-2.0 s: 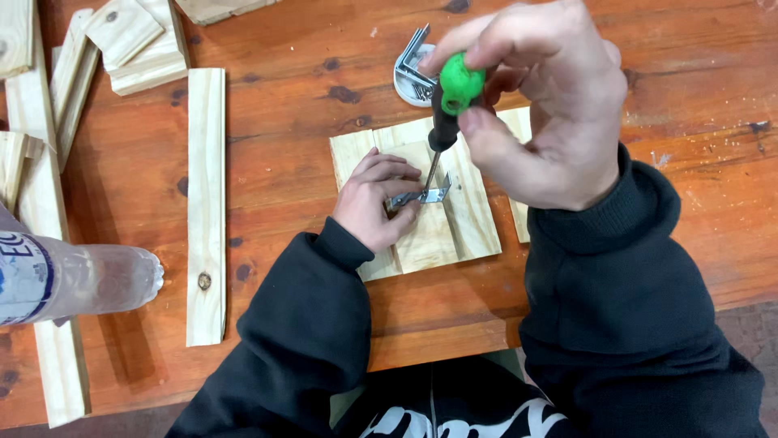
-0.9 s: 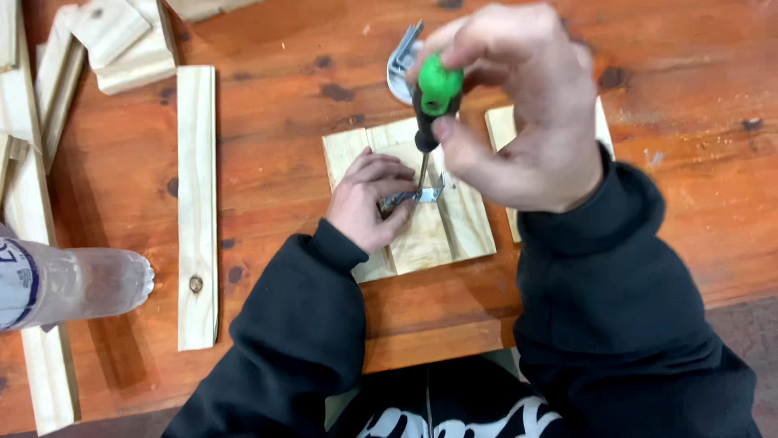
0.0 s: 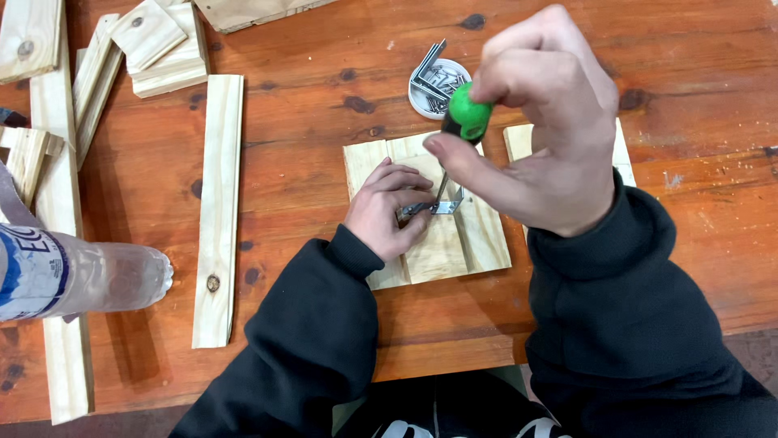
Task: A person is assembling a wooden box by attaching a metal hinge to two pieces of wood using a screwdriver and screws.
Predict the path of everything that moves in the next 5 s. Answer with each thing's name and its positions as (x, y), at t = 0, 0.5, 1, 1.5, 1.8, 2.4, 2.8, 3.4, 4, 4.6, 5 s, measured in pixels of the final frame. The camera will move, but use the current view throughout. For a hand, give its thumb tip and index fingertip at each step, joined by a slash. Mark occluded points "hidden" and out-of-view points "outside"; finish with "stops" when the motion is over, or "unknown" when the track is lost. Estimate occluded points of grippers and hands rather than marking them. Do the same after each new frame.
green and black screwdriver: (453, 136) (445, 164) (440, 162) (452, 160) (463, 167) (469, 154) (467, 151) (462, 148) (453, 149) (594, 123) (565, 222)
left hand: (429, 212)/(435, 204) (427, 214)/(434, 203) (428, 213)/(434, 205) (427, 212)/(434, 204) (429, 213)/(434, 205) (429, 211)/(435, 205) (427, 210)/(435, 203) (430, 212)/(435, 204) (437, 232)/(408, 211) (410, 222)/(410, 207) (421, 291)/(431, 192)
right hand: (436, 128)/(486, 88) (455, 145)/(485, 82) (450, 136)/(477, 69) (452, 144)/(492, 81) (468, 133)/(490, 78) (473, 126)/(496, 67) (481, 107)/(500, 55) (452, 112)/(490, 58) (423, 116)/(452, 93) (534, 92)/(651, 80) (547, 213)/(586, 216)

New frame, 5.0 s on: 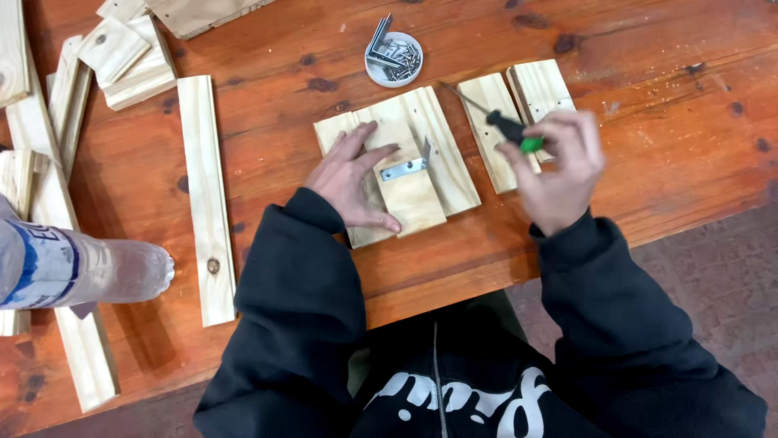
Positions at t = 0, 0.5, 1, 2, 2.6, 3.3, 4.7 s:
green and black screwdriver: (501, 123) (459, 144) (435, 93) stops
left hand: (403, 234)/(397, 146) (414, 224)/(404, 142) (389, 166)/(381, 133) (384, 170)/(382, 138) (383, 171)/(383, 147) (387, 171)/(382, 154) (398, 167)/(398, 158)
right hand: (497, 138)/(529, 132) (465, 164)/(475, 140) (418, 54)/(412, 51) (408, 160)/(404, 165) (402, 170)/(401, 177) (406, 164)/(406, 169) (461, 123)/(470, 106)

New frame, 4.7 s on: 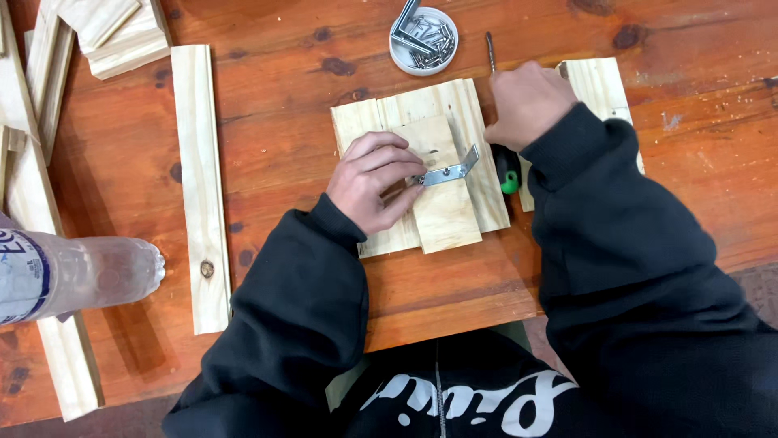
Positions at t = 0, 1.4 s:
green and black screwdriver: (502, 156) (511, 87)
right hand: (496, 124)/(508, 105) (517, 27)/(546, 23)

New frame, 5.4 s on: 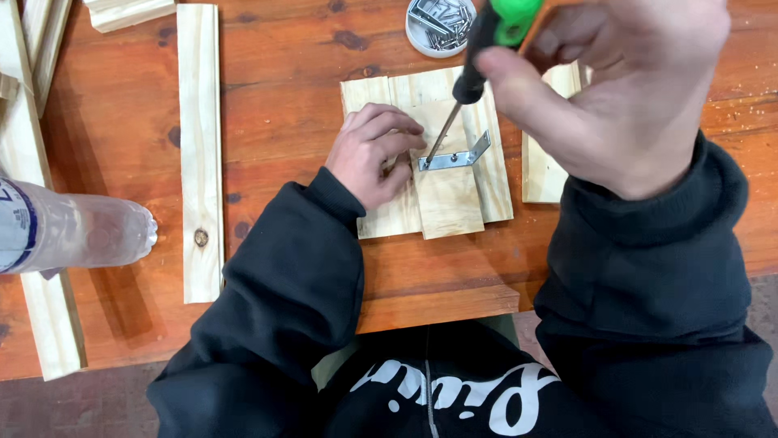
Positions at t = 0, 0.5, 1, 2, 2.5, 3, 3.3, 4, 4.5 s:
green and black screwdriver: (472, 83) (464, 89) (466, 85) (471, 75) (476, 73) (459, 89) (464, 76) (453, 91) (473, 79)

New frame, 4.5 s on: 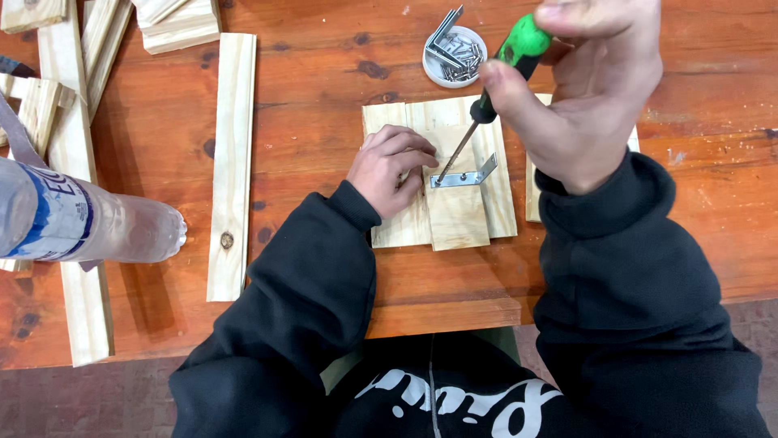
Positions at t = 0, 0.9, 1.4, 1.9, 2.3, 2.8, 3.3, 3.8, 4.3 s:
green and black screwdriver: (486, 107) (466, 118) (487, 121) (630, 41) (597, 150) (542, 209) (534, 225) stops
small wooden board: (456, 191) (456, 191) (456, 191) (456, 191) (456, 191) (458, 190) (467, 181) (458, 206) (470, 199)
metal L-bracket: (463, 179) (463, 179) (463, 179) (463, 179) (463, 179) (470, 179) (482, 186) (499, 224) (502, 219)
small metal screw: (438, 181) (438, 181) (438, 181) hidden hidden hidden hidden hidden (478, 184)
left hand: (412, 169)/(434, 165) (413, 168)/(435, 164) (412, 167)/(435, 166) (439, 182)/(444, 177) (439, 177)/(441, 175) (442, 179)/(443, 176) (456, 186)/(458, 177) (452, 188)/(454, 188) (429, 160)/(444, 149)
right hand: (488, 70)/(548, 30) (534, 84)/(558, 44) (503, 80)/(533, 38) (667, 17)/(692, 18) (575, 145)/(605, 142) (515, 213)/(539, 213) (526, 195)/(544, 188) (456, 167)/(420, 107) (491, 202)/(494, 164)

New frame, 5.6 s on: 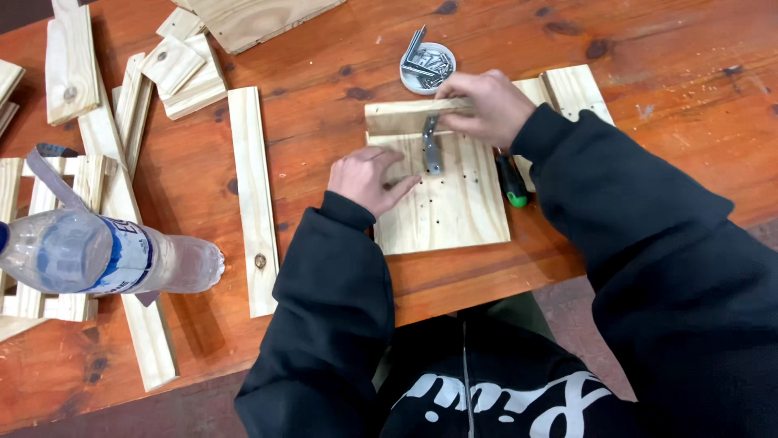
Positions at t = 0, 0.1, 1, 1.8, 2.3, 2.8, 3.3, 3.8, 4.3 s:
left hand: (419, 183)/(402, 155) (417, 172)/(402, 161) (429, 184)/(422, 171) stops
right hand: (444, 116)/(441, 103) (436, 119)/(434, 104) (422, 127)/(422, 104) (424, 127)/(425, 103) (427, 127)/(427, 104) (430, 137)/(421, 84) (463, 67)/(463, 62) (447, 69)/(442, 70) (444, 61)/(442, 61)

